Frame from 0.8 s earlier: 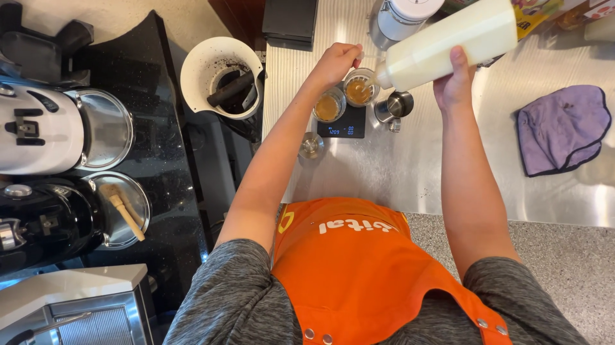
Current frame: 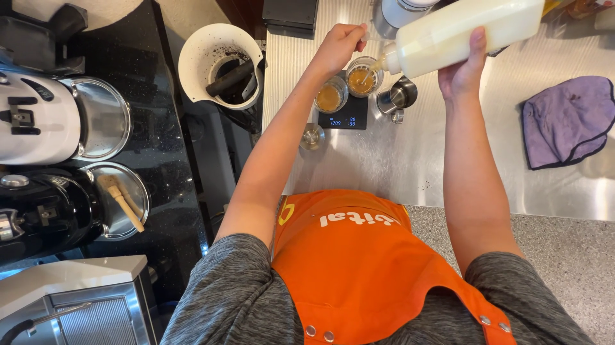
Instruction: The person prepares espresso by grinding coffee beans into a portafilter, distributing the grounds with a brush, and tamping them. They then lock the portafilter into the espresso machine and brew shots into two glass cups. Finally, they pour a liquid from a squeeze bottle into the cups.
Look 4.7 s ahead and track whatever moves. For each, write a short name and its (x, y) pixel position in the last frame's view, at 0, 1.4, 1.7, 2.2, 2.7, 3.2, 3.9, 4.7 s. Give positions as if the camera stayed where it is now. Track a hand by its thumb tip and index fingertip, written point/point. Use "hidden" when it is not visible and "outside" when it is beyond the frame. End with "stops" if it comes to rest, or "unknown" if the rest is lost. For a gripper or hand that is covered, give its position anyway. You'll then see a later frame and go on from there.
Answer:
plastic squeeze bottle of cream-colored liquid: (465, 34) (466, 33) (469, 31) (460, 34) (423, 35) (415, 31) (426, 27) (416, 40)
left hand: (367, 26)/(359, 49) (368, 27)/(360, 52) (370, 22)/(362, 48) (365, 19)/(359, 45) (325, 45)/(323, 68) (317, 47)/(317, 71) (317, 32)/(317, 59) (319, 58)/(318, 79)
right hand: (484, 35)/(465, 13) (487, 33)/(465, 14) (501, 32)/(472, 10) (499, 34)/(460, 9) (449, 31)/(429, 13) (429, 29)/(430, 3) (463, 21)/outside (453, 31)/(416, 19)

